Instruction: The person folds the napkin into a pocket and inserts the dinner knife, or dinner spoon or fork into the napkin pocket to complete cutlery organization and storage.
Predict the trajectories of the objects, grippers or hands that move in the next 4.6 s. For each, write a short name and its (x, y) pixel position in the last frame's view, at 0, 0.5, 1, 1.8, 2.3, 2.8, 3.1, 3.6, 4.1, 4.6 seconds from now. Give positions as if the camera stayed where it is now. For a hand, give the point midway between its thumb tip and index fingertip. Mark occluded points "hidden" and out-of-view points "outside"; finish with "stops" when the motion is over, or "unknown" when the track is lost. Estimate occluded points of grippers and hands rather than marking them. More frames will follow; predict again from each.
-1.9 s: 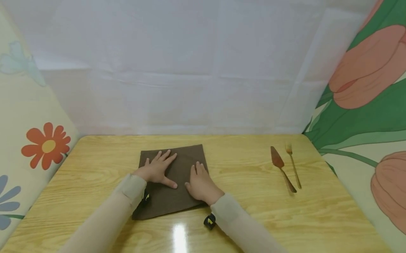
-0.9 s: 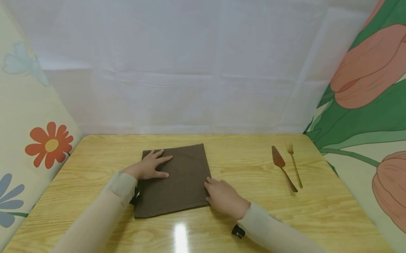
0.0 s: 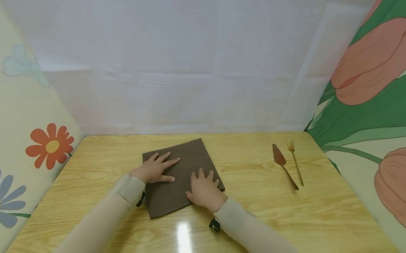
brown cloth napkin: (180, 176) (187, 172) (191, 172) (193, 171) (193, 170) stops
left hand: (165, 168) (169, 172) (174, 181) (169, 173) (170, 175) (175, 177) (176, 177) (175, 181) (190, 188) (193, 186)
right hand: (177, 182) (187, 172) (192, 167) (185, 185) (187, 180) (194, 173) unknown

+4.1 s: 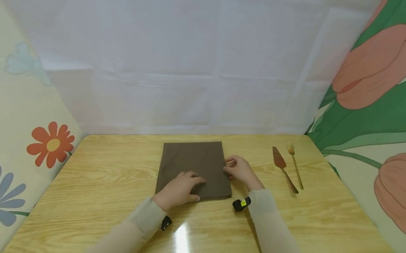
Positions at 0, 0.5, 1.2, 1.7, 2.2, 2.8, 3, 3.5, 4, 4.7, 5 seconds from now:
left hand: (189, 189) (192, 188) (195, 174) (183, 162) (170, 152) (160, 147) (158, 148) (155, 148) (152, 151) (180, 165) (175, 171)
right hand: (211, 164) (210, 166) (209, 158) (207, 153) (203, 149) (199, 145) (197, 144) (192, 147) (193, 148) (189, 149) (189, 150)

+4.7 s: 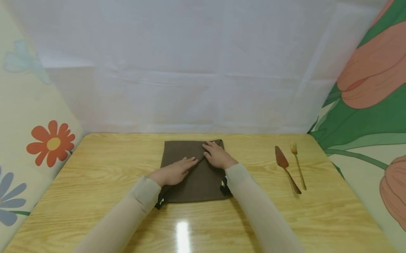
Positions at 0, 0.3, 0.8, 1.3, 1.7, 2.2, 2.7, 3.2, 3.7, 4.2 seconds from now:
left hand: (181, 164) (176, 171) (162, 183) (152, 192) (148, 189) (152, 161) (155, 150) (152, 146) (158, 152) (156, 149)
right hand: (191, 148) (190, 149) (188, 149) (188, 150) (188, 152) (176, 170) (155, 191) (155, 206) stops

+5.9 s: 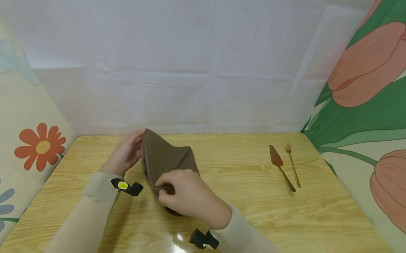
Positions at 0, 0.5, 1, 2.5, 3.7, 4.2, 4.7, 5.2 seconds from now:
brown cloth napkin: (170, 164) (133, 174) (161, 180) (194, 173) stops
left hand: (136, 131) (90, 112) (136, 115) (187, 147) (155, 177) (153, 180) (162, 164) (173, 168)
right hand: (147, 189) (146, 195) (181, 183) (214, 178) (217, 185) (216, 184) (200, 173) (194, 180)

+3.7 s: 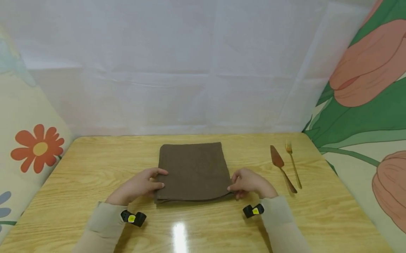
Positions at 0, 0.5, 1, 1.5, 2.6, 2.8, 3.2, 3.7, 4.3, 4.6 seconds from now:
brown cloth napkin: (193, 172) (192, 174) (192, 175) (193, 175) (195, 170) (198, 169) (198, 169) (198, 169) (198, 166) (198, 164)
left hand: (155, 178) (152, 181) (162, 165) (172, 169) (175, 179) (180, 183) (176, 174) (174, 171) (172, 173) (172, 179)
right hand: (217, 186) (216, 186) (200, 175) (194, 182) (196, 170) (198, 166) (199, 165) (190, 182) (196, 171) (198, 166)

